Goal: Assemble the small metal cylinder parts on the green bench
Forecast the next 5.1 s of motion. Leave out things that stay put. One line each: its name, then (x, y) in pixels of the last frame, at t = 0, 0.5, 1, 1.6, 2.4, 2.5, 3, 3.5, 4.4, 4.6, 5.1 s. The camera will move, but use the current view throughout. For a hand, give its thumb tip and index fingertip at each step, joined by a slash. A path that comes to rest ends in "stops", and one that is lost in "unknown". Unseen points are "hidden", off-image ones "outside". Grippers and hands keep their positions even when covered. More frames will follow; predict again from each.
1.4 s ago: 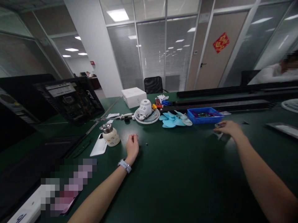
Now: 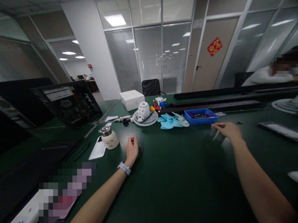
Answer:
small metal cylinder: (221, 137) (221, 137) (222, 135) (172, 139) (159, 143) (159, 142) (168, 139) (217, 134) stops
tiny metal insert: hidden hidden hidden hidden (154, 135) (147, 139) (143, 147) (143, 147) (159, 135) (210, 123) (214, 130)
left hand: (136, 138)/(136, 139) (136, 138)/(136, 139) (136, 138)/(137, 139) (136, 138)/(137, 140) (153, 137)/(153, 136) (147, 140)/(147, 139) (139, 141)/(137, 137) (138, 140)/(138, 141) stops
right hand: (213, 125)/(215, 126) (213, 126)/(216, 127) (216, 132)/(226, 130) (170, 144)/(171, 137) (158, 149)/(158, 141) (158, 149)/(158, 141) (167, 142)/(167, 137) (210, 134)/(219, 133) (162, 136)/(161, 135) (211, 125)/(211, 124) (216, 131)/(216, 130)

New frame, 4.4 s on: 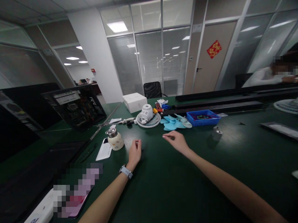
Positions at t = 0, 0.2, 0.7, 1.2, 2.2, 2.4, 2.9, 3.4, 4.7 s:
small metal cylinder: (216, 130) (216, 130) (216, 130) (216, 130) (167, 142) (164, 142) (166, 142) (165, 142) (212, 130)
tiny metal insert: (163, 136) (213, 124) (217, 131) hidden hidden hidden hidden hidden hidden
left hand: (140, 140)/(141, 142) (141, 140)/(141, 142) (141, 141)/(141, 142) (141, 142)/(141, 143) (143, 143)/(143, 143) (146, 143)/(145, 142) (166, 137)/(166, 138) (151, 145)/(151, 144) (144, 141)/(146, 140)
right hand: (166, 136)/(165, 136) (213, 126)/(213, 125) (218, 131)/(219, 131) (214, 124)/(223, 121) (166, 141)/(165, 137) (162, 145)/(161, 134) (163, 147)/(163, 141) (162, 147)/(162, 140) (209, 135)/(221, 133)

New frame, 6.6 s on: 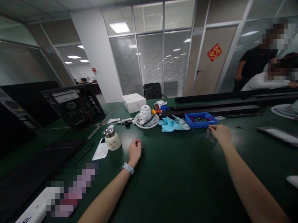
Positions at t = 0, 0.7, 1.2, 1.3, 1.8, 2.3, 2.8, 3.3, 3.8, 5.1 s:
small metal cylinder: (214, 138) (214, 138) (207, 140) (186, 141) (161, 146) (165, 145) (168, 144) (195, 138) (214, 140) (214, 140)
tiny metal insert: hidden hidden hidden hidden hidden (150, 142) (148, 146) (148, 146) (148, 146) (215, 135)
left hand: (139, 142)/(141, 142) (139, 142)/(141, 141) (140, 142)/(142, 142) (141, 142)/(143, 141) (160, 146)/(161, 142) (149, 142)/(150, 141) (135, 142)/(139, 143) stops
right hand: (210, 128)/(210, 127) (213, 128)/(218, 126) (199, 139)/(204, 138) (182, 144)/(185, 141) (160, 151)/(160, 145) (164, 149)/(164, 144) (163, 147)/(167, 139) (190, 139)/(193, 134) (206, 136)/(220, 129) (216, 136)/(215, 136)

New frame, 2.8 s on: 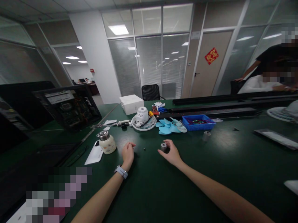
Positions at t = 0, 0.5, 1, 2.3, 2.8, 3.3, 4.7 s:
small metal cylinder: (207, 136) (207, 136) (207, 136) (207, 136) (207, 136) hidden (160, 151)
small metal cylinder: (164, 147) (192, 141) (211, 142) stops
tiny metal insert: (144, 149) (144, 149) (144, 149) (212, 138) hidden hidden hidden
left hand: (130, 145)/(135, 146) (132, 145)/(136, 148) (132, 145)/(136, 148) (133, 145)/(136, 148) (133, 145)/(136, 148) (133, 145)/(137, 147) (146, 151)/(145, 150)
right hand: (159, 150)/(164, 142) (187, 141)/(190, 137) (203, 139)/(216, 131) (213, 139)/(212, 138) (206, 134)/(210, 131) unknown

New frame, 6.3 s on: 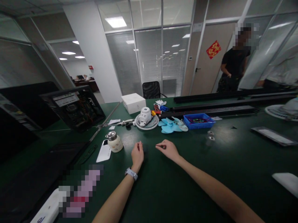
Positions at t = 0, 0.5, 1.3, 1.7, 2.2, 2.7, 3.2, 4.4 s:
small metal cylinder: (211, 141) (211, 141) (211, 141) (211, 141) (161, 150) (161, 151) (165, 148) (214, 142)
tiny metal insert: hidden hidden hidden hidden hidden (159, 145) hidden (153, 150)
tiny metal insert: (156, 146) (209, 132) hidden hidden hidden hidden hidden hidden
left hand: (141, 143)/(143, 145) (142, 143)/(143, 145) (142, 143)/(143, 145) (143, 143)/(144, 145) (157, 152)/(159, 147) (157, 146)/(158, 144) (152, 148)/(151, 145) (140, 145)/(143, 144)
right hand: (159, 146)/(158, 145) (210, 132)/(211, 131) (214, 131)/(216, 131) (203, 140)/(208, 140) (159, 155)/(158, 149) (159, 155)/(159, 149) (163, 151)/(163, 145) (209, 141)/(213, 138)

